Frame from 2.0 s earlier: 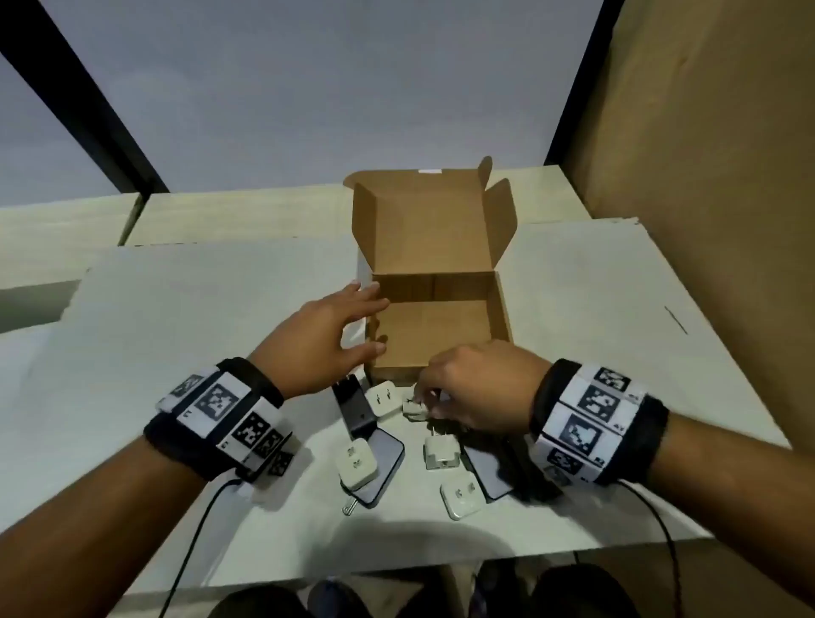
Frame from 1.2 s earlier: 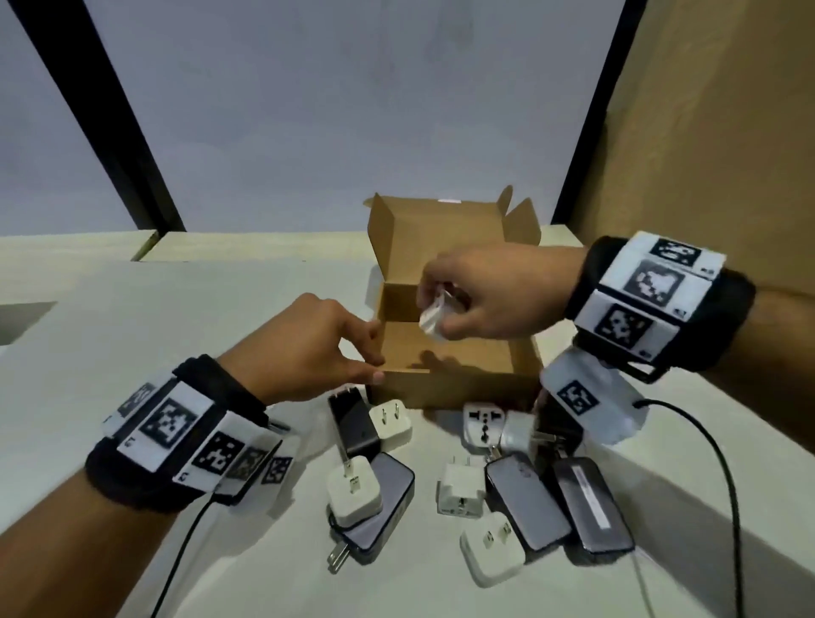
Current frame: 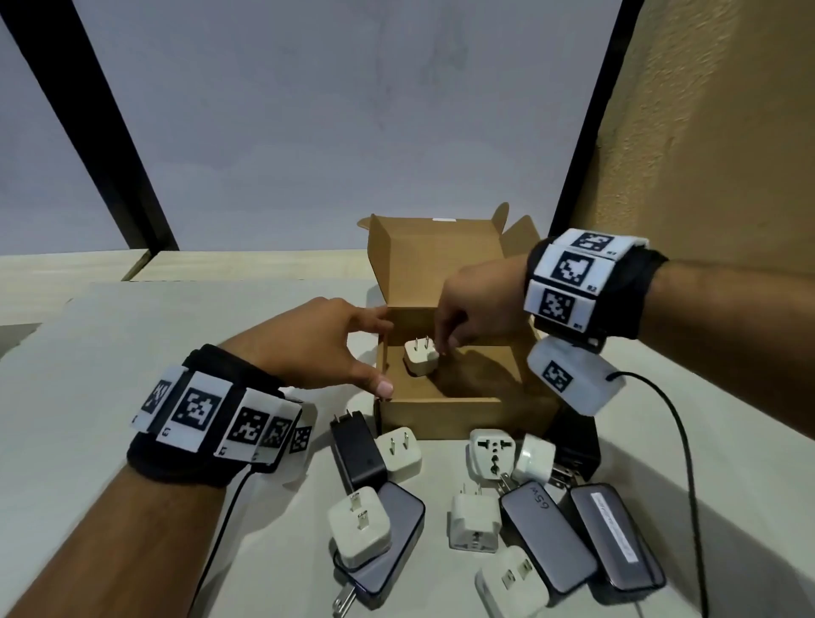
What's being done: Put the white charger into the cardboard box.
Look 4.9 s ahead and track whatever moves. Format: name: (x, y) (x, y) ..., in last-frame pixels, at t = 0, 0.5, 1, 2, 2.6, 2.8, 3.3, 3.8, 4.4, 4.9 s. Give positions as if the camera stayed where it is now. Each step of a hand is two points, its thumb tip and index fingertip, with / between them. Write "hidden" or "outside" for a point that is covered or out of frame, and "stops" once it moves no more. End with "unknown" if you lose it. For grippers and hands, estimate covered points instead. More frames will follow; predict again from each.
white plug adapter: (422, 357) (399, 349) stops
white plug adapter: (492, 455) (492, 455) (491, 457) (451, 340) (470, 372) (454, 381) (429, 365) (424, 354) (430, 360) (430, 360)
white plug adapter: (535, 459) (535, 459) (535, 459) (535, 459) (535, 459) (535, 459) (535, 459) (535, 459) (530, 465) (492, 396)
left hand: (398, 391)/(399, 318) (396, 395)/(397, 319) (396, 395)/(399, 320) (396, 377)/(393, 329) (395, 382)/(391, 328) (395, 384)/(390, 329) (396, 386)/(391, 331) (395, 382)/(391, 331) (395, 381)/(394, 335) (395, 380)/(391, 337)
right hand: (442, 337)/(429, 344) (444, 351)/(401, 346) (478, 426)/(468, 425) (446, 353)/(446, 327) (446, 373)/(449, 350) (435, 381)/(420, 356) (444, 387)/(425, 374) (441, 373)/(423, 352) (532, 478)/(513, 441) (476, 416)/(470, 380)

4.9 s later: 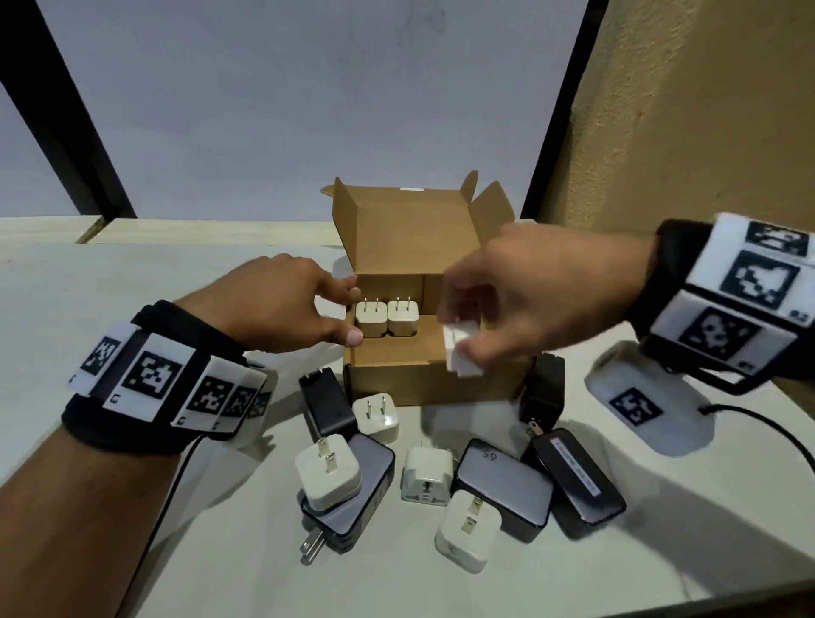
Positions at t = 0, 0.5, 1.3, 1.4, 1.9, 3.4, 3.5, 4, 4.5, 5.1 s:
white plug adapter: (462, 347) (446, 325) (432, 315) stops
white plug adapter: (376, 417) (376, 417) (376, 417) (376, 417) (378, 413) (466, 319) (467, 318) (460, 315) (467, 324) (468, 321)
left hand: (366, 336)/(362, 296) (370, 342)/(364, 295) (362, 367)/(367, 276) (362, 366)/(366, 276) (362, 368)/(367, 277) (370, 372)/(361, 291) stops
right hand: (446, 359)/(441, 329) (434, 331)/(444, 310) (440, 336)/(432, 314) (441, 336)/(433, 313) (370, 413)/(336, 397) (458, 310)/(457, 297) (465, 296)/(459, 285) (478, 306)/(466, 314) (465, 309)/(450, 300) (463, 307)/(449, 298)

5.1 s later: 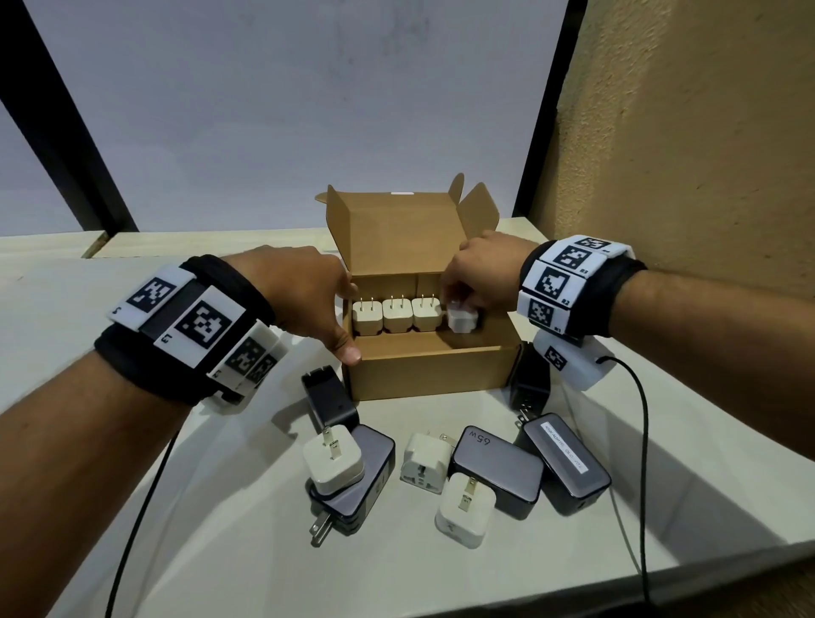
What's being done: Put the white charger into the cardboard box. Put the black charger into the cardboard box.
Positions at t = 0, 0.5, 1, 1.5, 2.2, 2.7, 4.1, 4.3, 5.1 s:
black and gray 65W charger: (497, 468) (497, 468) (497, 468) (500, 467) (486, 348) (458, 299) (393, 341) (382, 337) (367, 338)
right hand: (456, 304)/(443, 296) (459, 316)/(469, 313) (451, 310)/(433, 295) (510, 544)/(426, 427) (487, 361)/(467, 293) (438, 311)/(424, 251) (402, 346)/(404, 333) (387, 343)/(389, 329) (373, 343)/(392, 337)

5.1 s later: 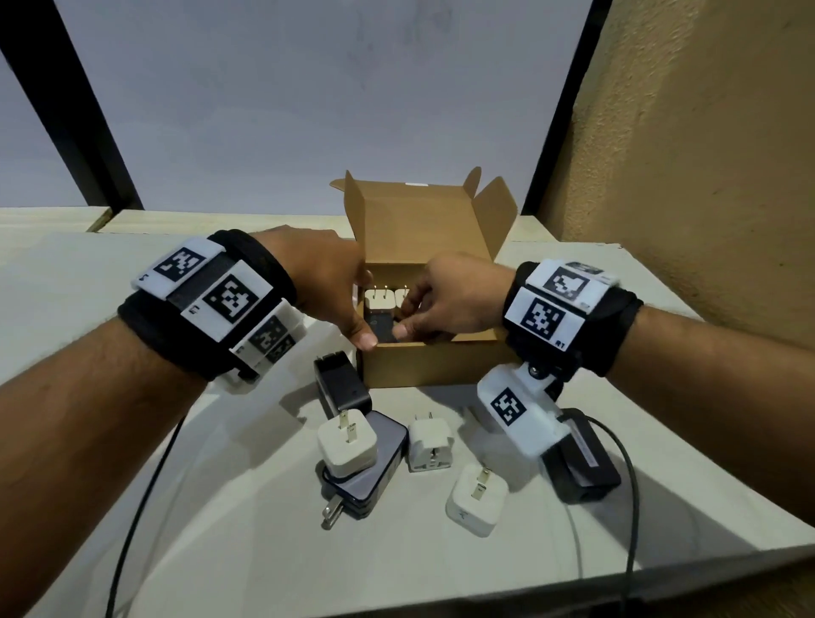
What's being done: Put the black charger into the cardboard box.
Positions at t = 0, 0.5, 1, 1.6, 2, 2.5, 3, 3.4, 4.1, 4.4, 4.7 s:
black charger with white label: (582, 457) (582, 457) (575, 453) (502, 300) (424, 313) (409, 325) stops
black charger: (565, 379) (565, 379) (565, 379) (565, 379) (565, 379) (565, 379) (565, 379) (565, 379) (582, 383) (592, 378) (605, 333)
right hand: (388, 331)/(406, 326) (554, 432)/(555, 397) (561, 470)/(547, 407) (484, 286)/(477, 272) (401, 317)/(409, 281) (390, 327)/(414, 325) (431, 310)/(443, 289) (545, 322)/(546, 322) (529, 327)/(529, 346) (542, 324)/(549, 339) (575, 285)/(556, 301)

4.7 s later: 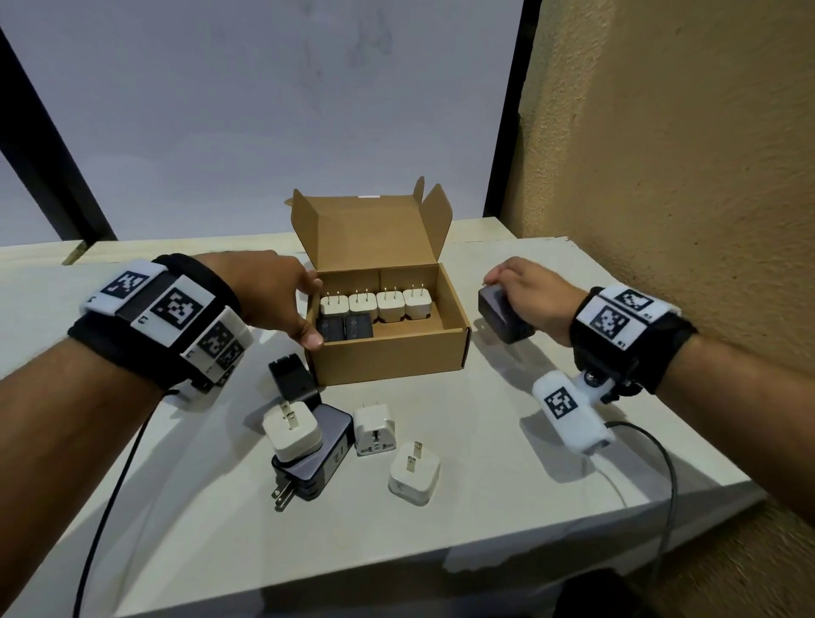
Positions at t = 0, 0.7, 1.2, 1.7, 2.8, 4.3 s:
white universal plug adapter: (292, 431) (292, 431) (292, 431) (292, 431) (292, 431) (364, 334)
black charger: (504, 313) (413, 281) (387, 313) (379, 319) (379, 325) hidden
right hand: (505, 276)/(492, 292) (385, 270)/(400, 246) (367, 293)/(384, 304) (394, 303)/(387, 312) (382, 308)/(378, 308) (362, 347)/(343, 309)

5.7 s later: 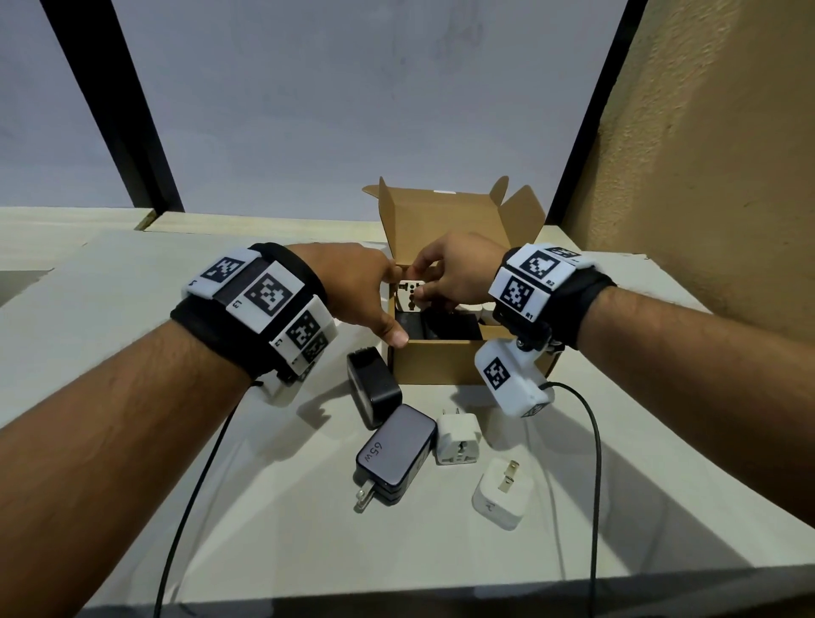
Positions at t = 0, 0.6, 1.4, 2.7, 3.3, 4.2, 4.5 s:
black and gray 65W charger: (396, 452) (396, 452) (386, 451) (502, 303) (494, 324) stops
right hand: (410, 291)/(408, 279) (407, 344)/(393, 332) (407, 467)/(340, 432) (486, 310)/(484, 254) (478, 323)/(485, 307) (415, 367)/(412, 375) (376, 402)/(371, 377)

